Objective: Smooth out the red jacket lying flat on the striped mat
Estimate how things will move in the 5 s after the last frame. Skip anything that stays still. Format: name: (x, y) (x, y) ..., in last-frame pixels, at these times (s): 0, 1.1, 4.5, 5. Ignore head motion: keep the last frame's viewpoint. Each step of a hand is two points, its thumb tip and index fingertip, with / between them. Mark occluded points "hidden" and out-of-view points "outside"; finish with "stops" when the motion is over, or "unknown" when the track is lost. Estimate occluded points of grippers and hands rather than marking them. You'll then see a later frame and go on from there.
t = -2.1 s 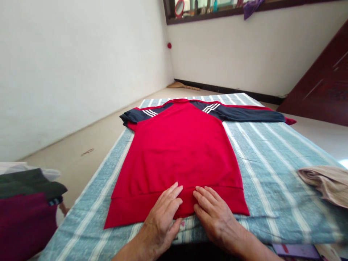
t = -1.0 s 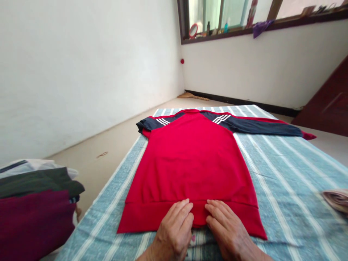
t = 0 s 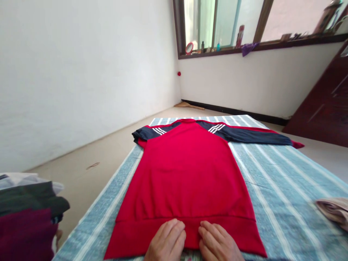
right hand: (205, 244)/(199, 243) (206, 242)/(199, 241) (214, 244)/(206, 235) (218, 245)/(210, 238)

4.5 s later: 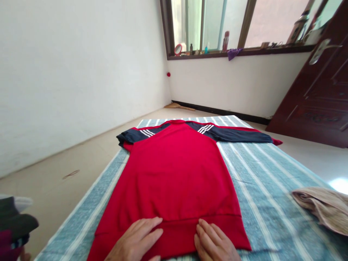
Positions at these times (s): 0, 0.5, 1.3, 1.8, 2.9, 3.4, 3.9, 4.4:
red jacket with navy sleeves: (174, 175) (173, 174) (174, 173) (174, 173) (173, 174) (173, 173) (173, 171) (174, 167)
left hand: (159, 245)/(167, 229) (194, 217)/(202, 204) (203, 215)/(208, 202) (213, 211)/(217, 195) (214, 212)/(216, 193) (212, 201)/(207, 182) (213, 204)/(205, 181) (208, 205)/(206, 181)
right hand: (203, 246)/(195, 239) (206, 247)/(198, 242) (235, 202)/(234, 193) (239, 202)/(236, 195) (214, 195)/(213, 185) (215, 196)/(214, 186) (202, 170)/(200, 164) (204, 164)/(204, 160)

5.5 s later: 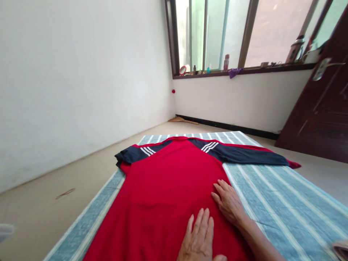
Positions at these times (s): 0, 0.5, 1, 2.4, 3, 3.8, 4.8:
left hand: (216, 254)/(213, 220) (223, 258)/(214, 221) (222, 257)/(214, 221) (220, 256)/(215, 220) (223, 257)/(214, 221) (222, 257)/(213, 221) (225, 258)/(214, 221)

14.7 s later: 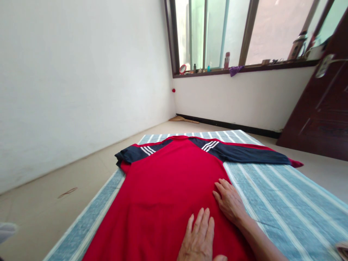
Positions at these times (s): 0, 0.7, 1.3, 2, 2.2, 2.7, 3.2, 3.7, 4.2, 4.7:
left hand: (217, 253)/(216, 219) (221, 256)/(214, 220) (225, 259)/(214, 221) (222, 257)/(214, 220) (221, 256)/(214, 220) (221, 256)/(215, 220) (222, 255)/(215, 220) (220, 256)/(215, 219) (221, 256)/(215, 220) (224, 257)/(214, 221)

